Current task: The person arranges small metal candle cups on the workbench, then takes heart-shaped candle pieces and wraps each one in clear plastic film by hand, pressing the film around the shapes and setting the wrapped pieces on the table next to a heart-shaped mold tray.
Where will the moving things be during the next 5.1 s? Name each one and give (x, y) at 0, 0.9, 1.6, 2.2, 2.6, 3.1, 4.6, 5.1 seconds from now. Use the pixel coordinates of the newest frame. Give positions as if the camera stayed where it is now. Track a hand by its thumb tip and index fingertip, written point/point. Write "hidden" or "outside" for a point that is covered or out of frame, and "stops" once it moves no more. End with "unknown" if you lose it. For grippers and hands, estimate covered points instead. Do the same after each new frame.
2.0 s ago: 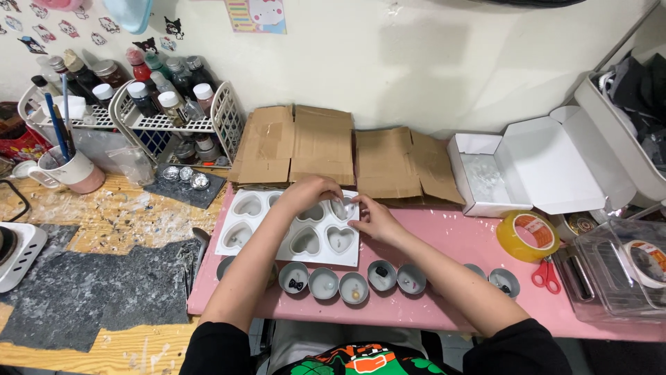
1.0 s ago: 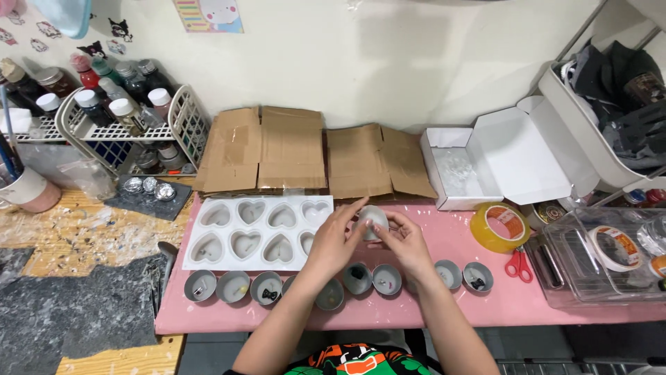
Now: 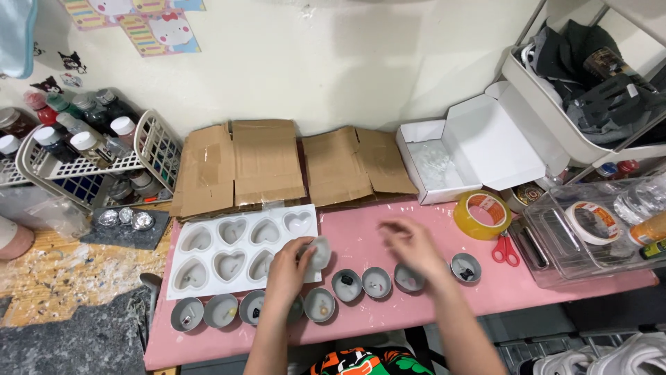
clear printed plastic bag: hidden hidden (383, 222) (360, 255) (361, 241) (358, 243) (360, 239) (355, 236)
left hand: (313, 249)/(310, 240) (336, 239)/(328, 217) (353, 233)/(357, 224) (344, 240)/(349, 224) (356, 245)/(355, 228) (348, 245)/(347, 237) (325, 249)/(328, 235) (323, 243)/(332, 233)
right hand: (385, 234)/(380, 224) (435, 160)/(435, 158) (397, 237)/(401, 221) (380, 244)/(377, 221) (374, 239)/(374, 219) (368, 248)/(367, 229) (383, 238)/(380, 234) (381, 241)/(379, 238)

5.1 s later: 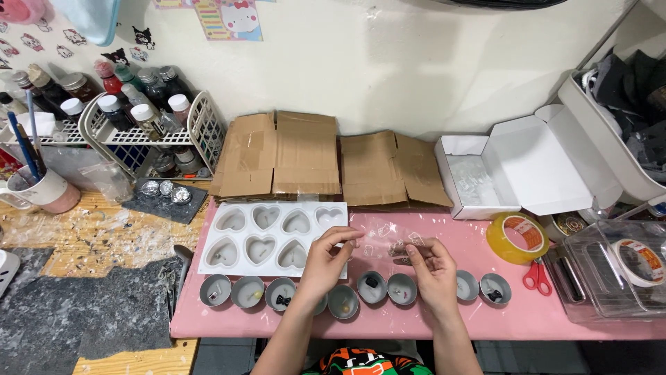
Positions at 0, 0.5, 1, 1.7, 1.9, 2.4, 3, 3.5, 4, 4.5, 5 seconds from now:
gray heart-shaped candle: hidden hidden hidden hidden hidden hidden hidden (336, 239) (343, 237) (341, 233) (355, 243)
clear printed plastic bag: (385, 240) (374, 252) (382, 235) (373, 260) (368, 270) (362, 276) (360, 287) (333, 279) (333, 280) (349, 277) (352, 287)
left hand: (352, 242)/(363, 234) (359, 249)/(371, 241) (370, 242)/(369, 225) (366, 249)/(368, 239) (364, 255)/(367, 246) (358, 263)/(359, 255) (350, 275)/(354, 268) (324, 266)/(326, 259) (325, 267)/(326, 259) (340, 264)/(340, 256) (342, 265)/(345, 255)
right hand: (410, 248)/(408, 245) (405, 249)/(411, 217) (393, 227)/(388, 221) (392, 227)/(388, 220) (385, 238)/(386, 217) (373, 236)/(371, 227) (357, 252)/(350, 247) (343, 245)/(343, 228) (353, 228)/(353, 222) (361, 228)/(361, 224) (363, 230)/(357, 226)

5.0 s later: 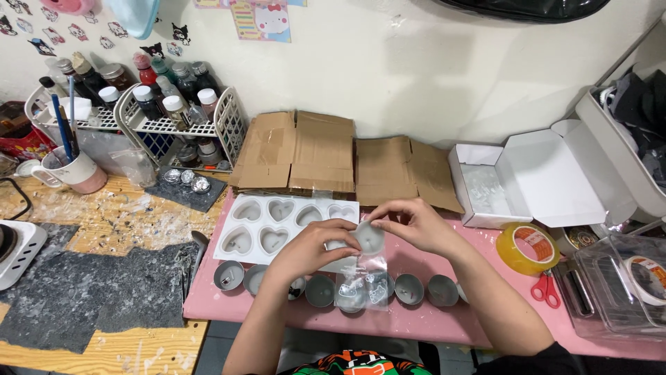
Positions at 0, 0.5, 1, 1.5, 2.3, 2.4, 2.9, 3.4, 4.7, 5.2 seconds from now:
gray heart-shaped candle: (367, 237) (374, 244) (378, 241) (375, 251) (374, 244) (376, 240) (377, 235) (374, 235) (378, 237) (381, 233)
clear printed plastic bag: (362, 279) (360, 277) (357, 278) (354, 280) (350, 273) (356, 269) (369, 251) (369, 245) (372, 260) (375, 255)
left hand: (354, 257)/(357, 248) (358, 256)/(360, 248) (357, 255)/(362, 248) (358, 259)/(364, 252) (360, 225)/(367, 224) (363, 223)/(372, 222) (363, 216)/(373, 215) (363, 216)/(372, 216) (368, 218)/(376, 217) (371, 213)/(378, 210)
right hand: (376, 225)/(370, 221) (375, 228)/(367, 225) (384, 227)/(378, 223) (378, 244)/(368, 234) (383, 242)/(377, 227) (381, 235)/(378, 220) (381, 230)/(378, 218) (383, 244)/(375, 225) (388, 227)/(376, 218) (389, 227)/(386, 219)

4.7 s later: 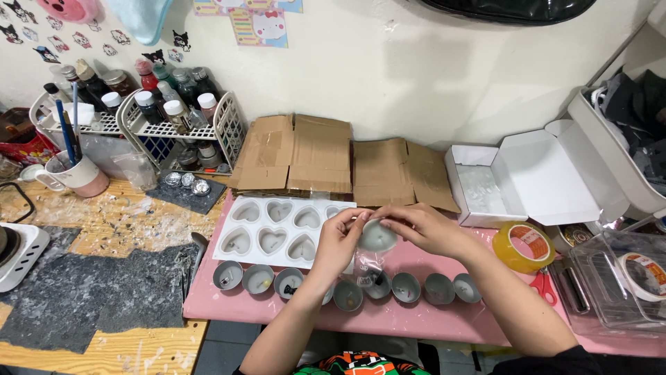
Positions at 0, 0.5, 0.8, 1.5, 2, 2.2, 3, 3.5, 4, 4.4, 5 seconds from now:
gray heart-shaped candle: (376, 235) (378, 231) (387, 219) (389, 221) (387, 229) (391, 228) (393, 213) (399, 216) (394, 221) (390, 225) (384, 233)
clear printed plastic bag: (369, 258) (373, 253) (381, 238) (381, 255) (379, 253) (381, 256) (401, 236) (407, 242) (397, 247) (394, 244) (383, 247)
left hand: (365, 217)/(374, 216) (368, 212)/(375, 209) (378, 239)/(382, 225) (378, 234)/(383, 227) (383, 233)/(386, 224) (383, 239)/(386, 230) (384, 230)/(386, 217) (384, 232)/(388, 222) (380, 218)/(372, 197) (380, 213)/(384, 215) (380, 210)/(380, 212)
right hand: (384, 226)/(373, 217) (386, 226)/(383, 218) (392, 213)/(389, 207) (392, 210)/(396, 206) (391, 216)/(394, 217) (395, 215)/(396, 218) (402, 210)/(397, 198) (408, 207)/(403, 204) (407, 210)/(402, 206) (399, 220)/(394, 212) (392, 228)/(389, 224)

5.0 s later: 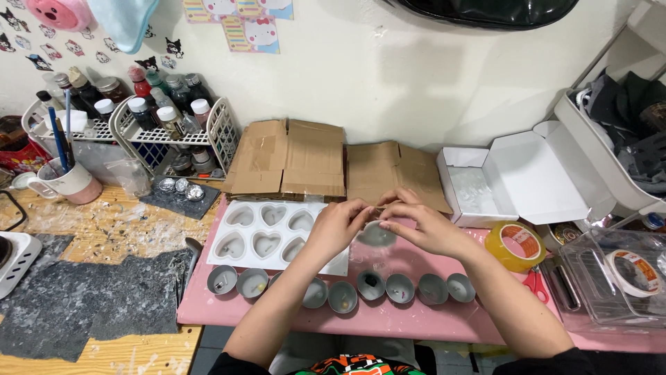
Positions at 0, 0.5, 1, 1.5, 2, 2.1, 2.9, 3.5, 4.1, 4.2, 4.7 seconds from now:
gray heart-shaped candle: (376, 233) (374, 236) (369, 235) (373, 230) (371, 227) (372, 229) (372, 233) (383, 228) (384, 222) (386, 224) (390, 229)
clear printed plastic bag: (375, 248) (374, 247) (369, 240) (369, 240) (370, 236) (370, 237) (370, 236) (381, 235) (383, 230) (385, 234) (387, 239)
right hand: (384, 229)/(381, 225) (378, 237)/(379, 226) (374, 229)/(378, 222) (392, 232)/(394, 220) (386, 241)/(387, 226) (385, 238)/(380, 219) (385, 236)/(381, 230) (398, 220)/(399, 199) (401, 214)/(400, 199) (403, 216)/(400, 203) (409, 222)/(403, 219)

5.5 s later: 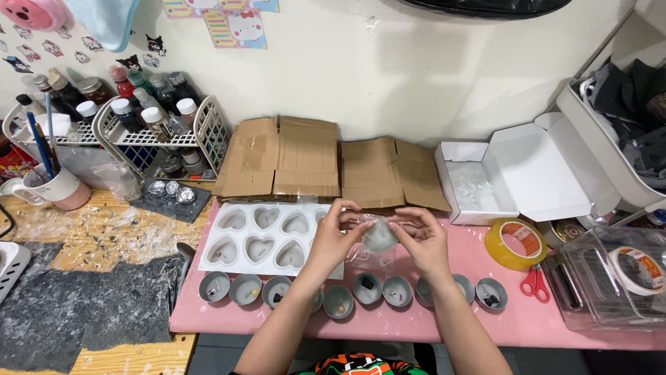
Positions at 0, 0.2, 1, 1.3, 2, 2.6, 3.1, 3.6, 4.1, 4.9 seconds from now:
gray heart-shaped candle: (379, 235) (375, 237) (367, 241) (385, 240) (429, 243) (437, 240) stops
clear printed plastic bag: (375, 244) (371, 245) (366, 251) (384, 248) (426, 248) (439, 247) stops
left hand: (369, 225)/(359, 212) (368, 230)/(365, 214) (357, 234)/(359, 229) (349, 234)/(353, 223) (343, 258)/(342, 243) (346, 249)/(340, 242) (356, 254)/(356, 244) (363, 254)/(360, 244) (361, 253)/(360, 243) (466, 187)/(461, 168)
right hand: (394, 228)/(398, 211) (387, 235)/(386, 221) (381, 244)/(377, 237) (405, 239)/(403, 233) (432, 246)/(434, 230) (466, 202)/(471, 188) (457, 198)/(461, 186) (458, 184)/(461, 182) (501, 161)/(497, 156) (520, 174)/(513, 170)

